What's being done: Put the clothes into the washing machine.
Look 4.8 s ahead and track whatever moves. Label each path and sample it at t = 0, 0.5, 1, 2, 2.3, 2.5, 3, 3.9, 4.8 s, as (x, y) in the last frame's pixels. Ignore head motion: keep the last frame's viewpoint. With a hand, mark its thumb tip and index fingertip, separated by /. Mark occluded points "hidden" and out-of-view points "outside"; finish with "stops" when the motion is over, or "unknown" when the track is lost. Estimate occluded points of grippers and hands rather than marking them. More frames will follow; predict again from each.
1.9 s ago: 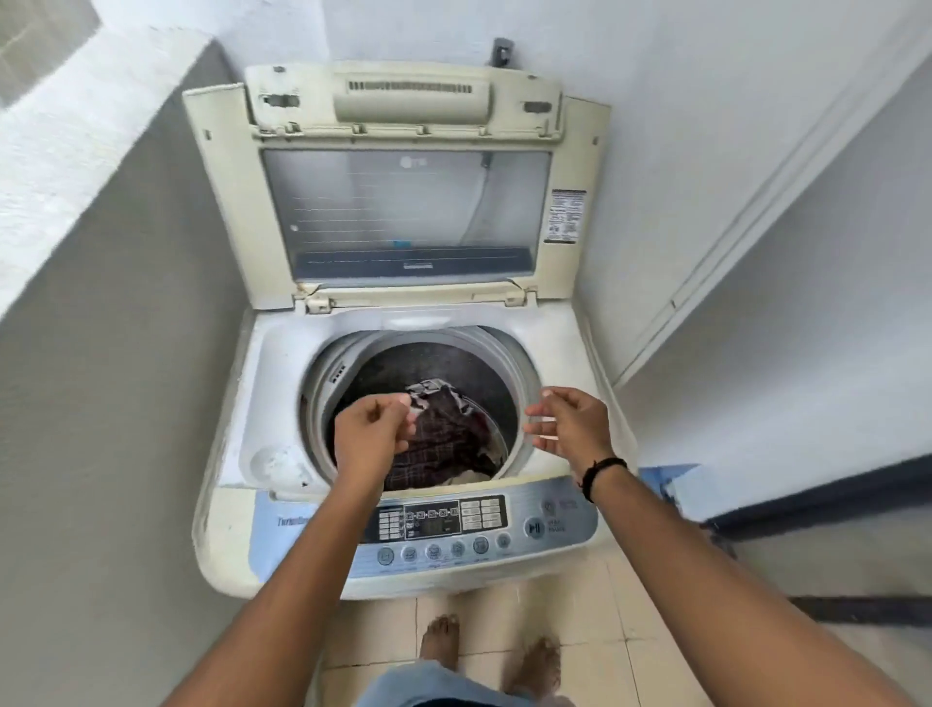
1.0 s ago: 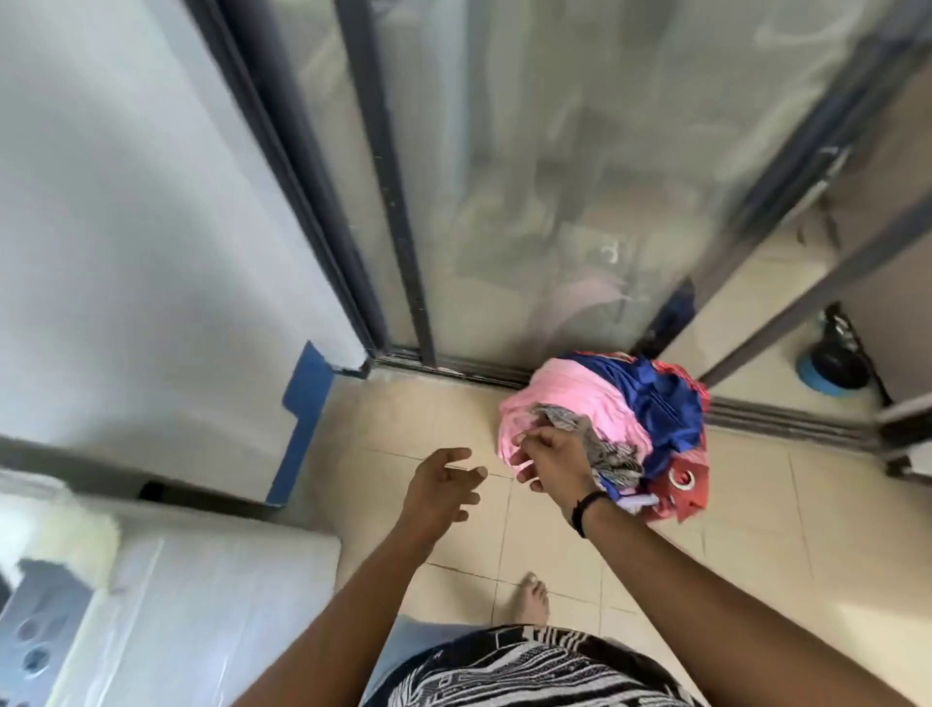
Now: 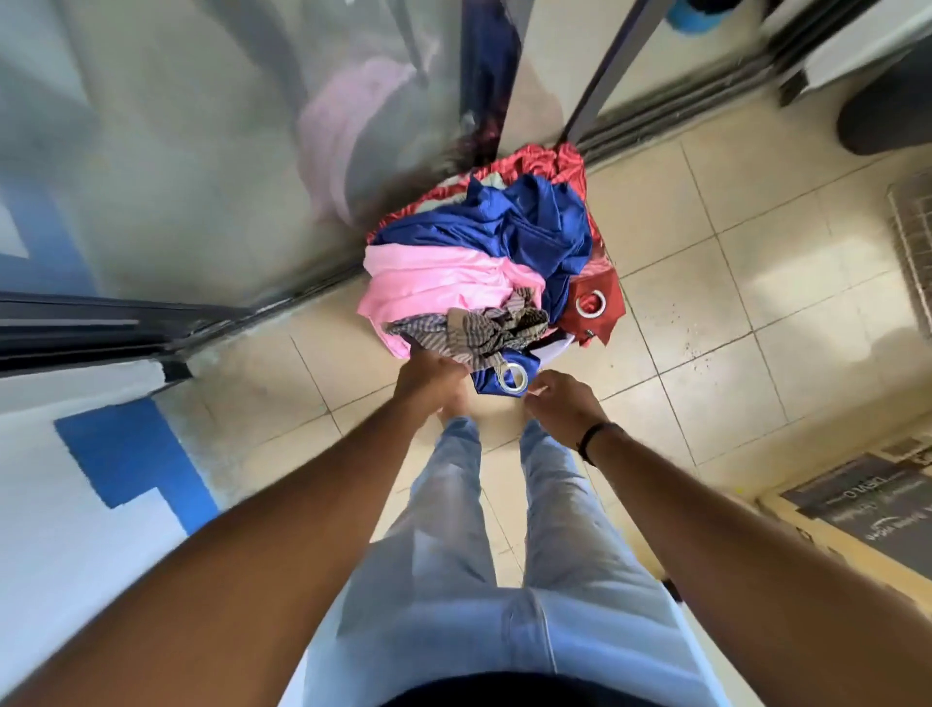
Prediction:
dark brown checked cloth: (488, 329) (488, 329) (488, 329) (488, 329) (501, 332) (508, 327) (554, 337) (537, 206) outside
left hand: (466, 369)/(451, 369) (472, 323)/(455, 323) (470, 319)/(457, 315) (478, 329)/(477, 326) (465, 353)/(470, 343) (492, 327)/(486, 321) (560, 327)/(548, 315) unknown
right hand: (528, 398)/(526, 394) (539, 358)/(539, 353) (535, 360)/(535, 359) (535, 365)/(535, 362) (528, 361)/(528, 355) (536, 367)/(535, 362) (593, 355)/(584, 330) (600, 278)/(588, 277) outside

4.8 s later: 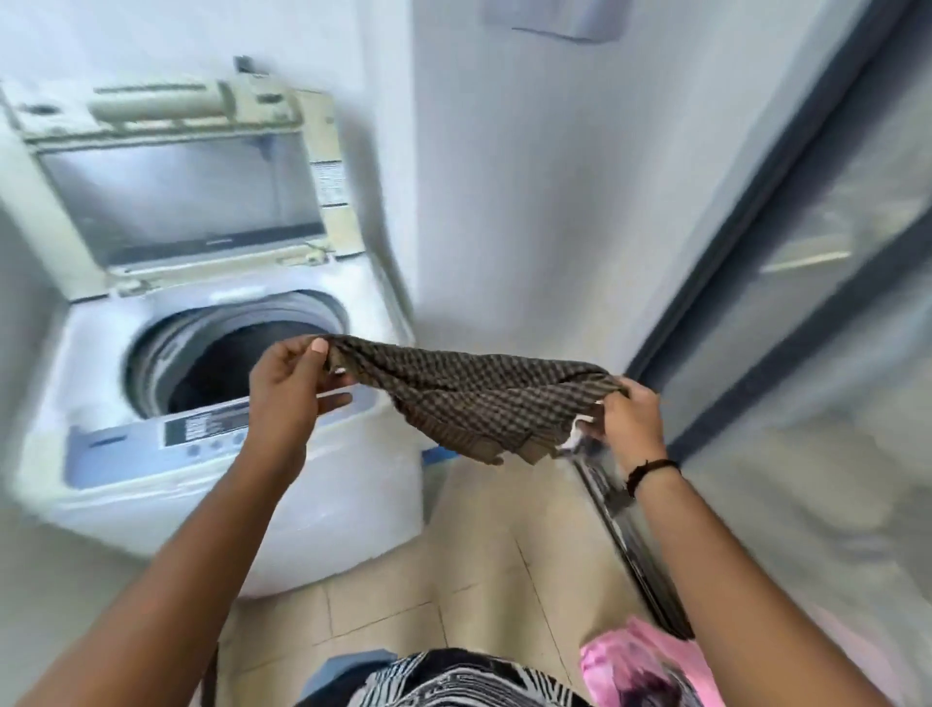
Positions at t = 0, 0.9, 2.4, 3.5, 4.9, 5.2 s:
dark brown checked cloth: (473, 396) (242, 333) (263, 393) stops
left hand: (319, 346)/(331, 347) (96, 304)/(91, 311) (323, 331)/(328, 353) outside outside outside
right hand: (604, 401)/(587, 386) (317, 297)/(299, 293) (420, 331)/(418, 330) outside outside outside

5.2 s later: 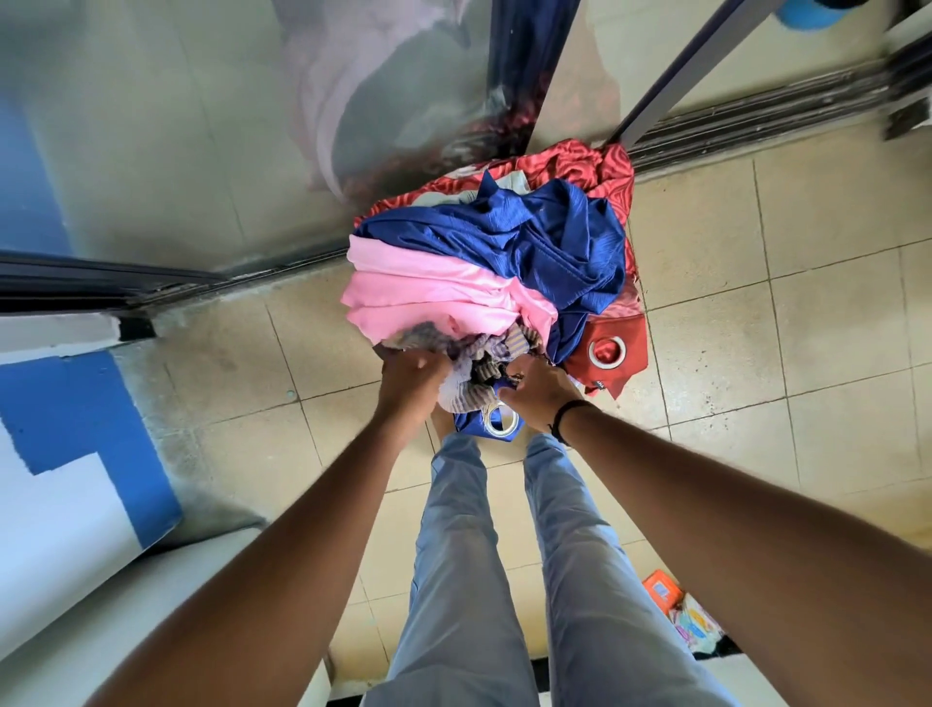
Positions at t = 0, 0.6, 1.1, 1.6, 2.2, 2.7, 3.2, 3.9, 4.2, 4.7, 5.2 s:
blue and beige checked cloth: (463, 367) (768, 494) (430, 498) outside outside outside outside outside outside outside hidden
left hand: (448, 358)/(442, 379) (738, 513)/(722, 480) unknown

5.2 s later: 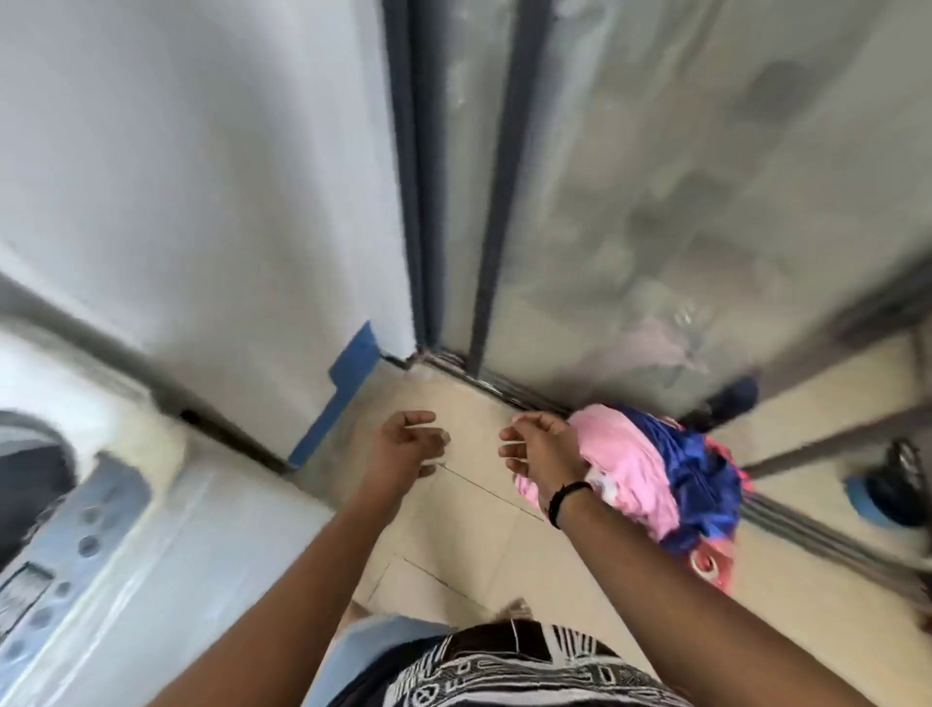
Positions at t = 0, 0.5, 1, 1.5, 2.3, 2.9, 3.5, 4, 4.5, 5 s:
black and beige fine-checked cloth: (639, 526) (639, 526) (639, 526) (639, 526) (639, 532) (693, 515) (758, 447) (653, 427) (387, 485) (89, 581)
left hand: (444, 443)/(437, 426) (631, 478)/(628, 470) (661, 467)/(645, 464) (644, 515)/(633, 515) (627, 523)/(629, 528) (653, 477)/(647, 481) (695, 418)/(691, 407) (591, 402)/(609, 397) (209, 594)/(216, 586) outside
right hand: (514, 426)/(509, 423) (697, 511)/(691, 504) (759, 523)/(757, 521) (676, 539)/(674, 535) (648, 557)/(646, 555) (746, 518)/(763, 534) (851, 463)/(852, 454) (732, 400)/(741, 409) (479, 380)/(487, 392) (167, 443)/(159, 457)

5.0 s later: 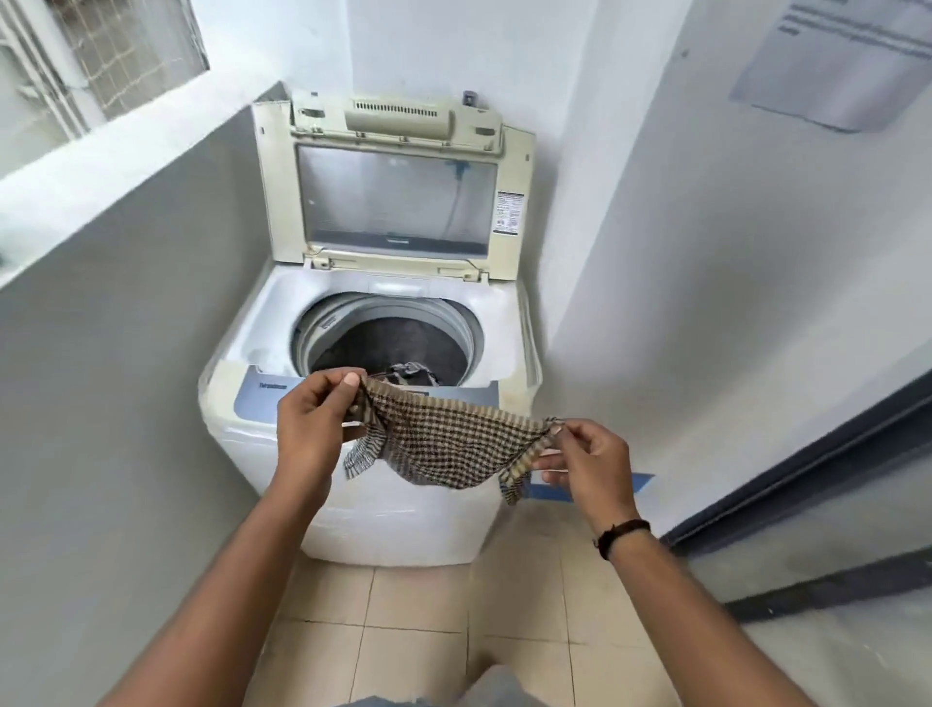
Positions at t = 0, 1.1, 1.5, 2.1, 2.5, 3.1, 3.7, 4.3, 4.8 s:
black and beige fine-checked cloth: (451, 440) (391, 365) (385, 365) (369, 379) (369, 379) hidden hidden hidden hidden
left hand: (351, 378)/(364, 378) (327, 317)/(332, 314) (334, 313)/(328, 298) (439, 364)/(444, 356) (583, 576)/(583, 577) outside outside outside outside
right hand: (557, 429)/(545, 431) (442, 341)/(439, 347) (447, 335)/(442, 335) (519, 372)/(516, 375) (645, 592)/(635, 596) outside outside outside outside

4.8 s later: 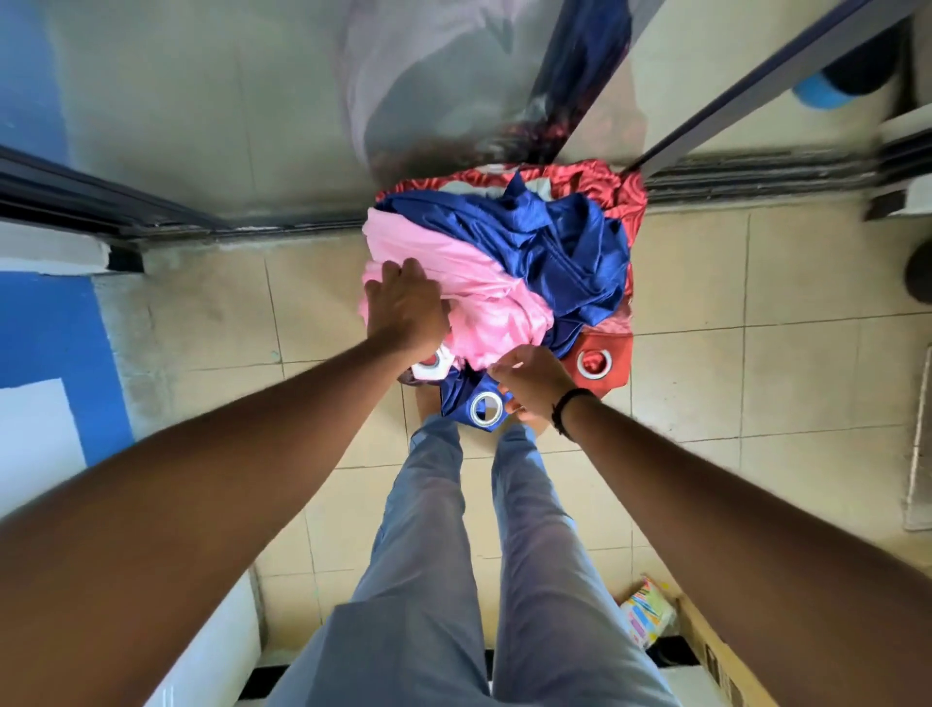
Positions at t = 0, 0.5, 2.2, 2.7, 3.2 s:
pink curtain: (459, 294) (414, 323) (490, 379) (503, 597) (544, 501)
left hand: (446, 296)/(422, 297) (461, 402)/(421, 461) unknown
right hand: (491, 369)/(498, 373) (450, 473)/(492, 309) (677, 356)/(633, 338) unknown

